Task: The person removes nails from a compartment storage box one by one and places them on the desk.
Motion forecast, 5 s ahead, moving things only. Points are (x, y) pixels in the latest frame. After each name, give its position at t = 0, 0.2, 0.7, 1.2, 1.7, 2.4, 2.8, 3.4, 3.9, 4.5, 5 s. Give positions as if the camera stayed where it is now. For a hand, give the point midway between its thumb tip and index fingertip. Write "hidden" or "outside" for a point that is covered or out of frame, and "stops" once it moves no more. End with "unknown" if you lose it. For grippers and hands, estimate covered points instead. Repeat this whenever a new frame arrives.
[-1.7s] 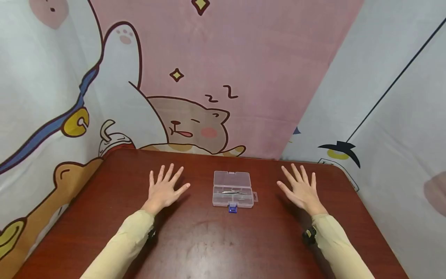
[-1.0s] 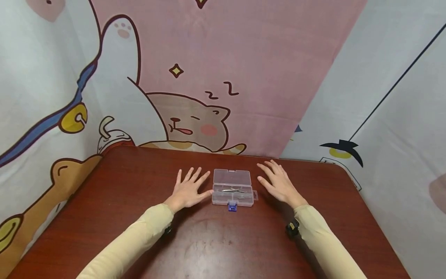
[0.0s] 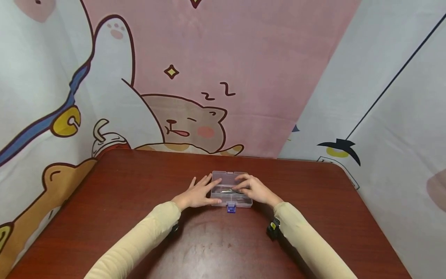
silver metal nail: hidden hidden (232, 192) (234, 184) (238, 183) (250, 183) (259, 184) (272, 183) (277, 182) stops
right hand: (240, 190) (239, 191) (238, 192) (240, 186) (244, 184) (258, 185) (267, 186) (279, 184) (284, 183) (285, 183) (281, 179)

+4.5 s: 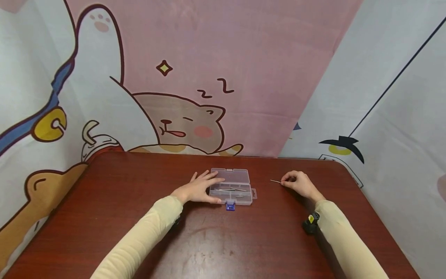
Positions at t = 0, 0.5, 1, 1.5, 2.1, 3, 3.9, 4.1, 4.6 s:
right hand: (287, 183) (283, 179) (268, 178) (257, 177) (238, 182) (232, 189) stops

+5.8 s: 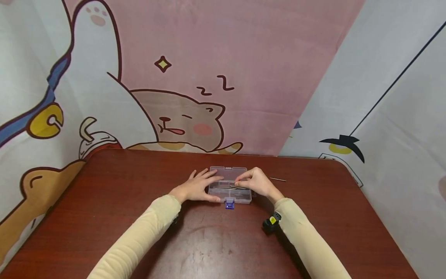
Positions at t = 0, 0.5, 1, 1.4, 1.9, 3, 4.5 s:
silver metal nail: (235, 183) (245, 183) (255, 182) (262, 181) (270, 180) (276, 176) hidden
right hand: (240, 184) (250, 184) (260, 183) (267, 182) (276, 181) (282, 180) (262, 180)

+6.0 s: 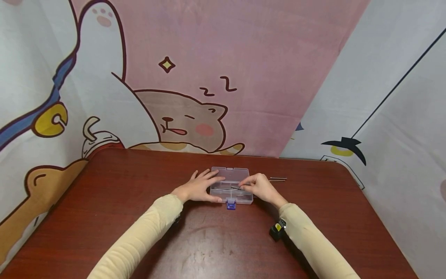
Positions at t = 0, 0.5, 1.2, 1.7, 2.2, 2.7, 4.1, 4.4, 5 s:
silver metal nail: hidden hidden hidden (237, 189) (238, 185) (242, 182) (264, 178) (267, 180) (275, 178)
right hand: (244, 187) (244, 189) (243, 190) (242, 190) (243, 188) (246, 185) (268, 180) (272, 181) (280, 179)

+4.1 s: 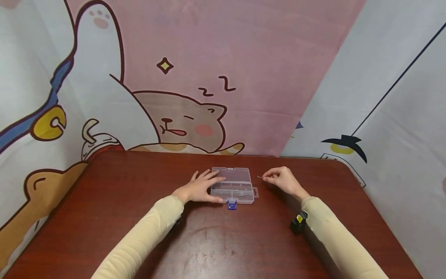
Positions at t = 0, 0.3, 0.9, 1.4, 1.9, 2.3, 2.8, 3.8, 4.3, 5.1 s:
silver metal nail: (264, 177) (268, 179) (275, 177) (274, 177) (274, 177) hidden hidden (277, 178) stops
right hand: (268, 179) (272, 180) (280, 178) (279, 177) (278, 178) (269, 179) (258, 181) (240, 186) stops

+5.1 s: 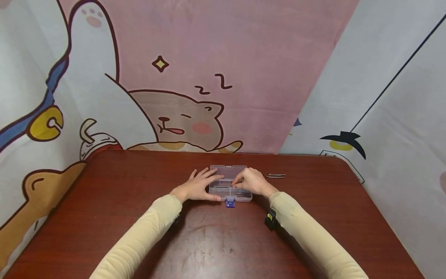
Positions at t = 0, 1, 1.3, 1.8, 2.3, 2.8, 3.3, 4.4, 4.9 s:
silver metal nail: hidden hidden (232, 186) (233, 183) (242, 180) (255, 177) (265, 172) (274, 177) (273, 179)
right hand: (237, 187) (238, 187) (239, 187) (239, 186) (247, 182) (262, 177) (275, 173) (283, 178) (282, 178)

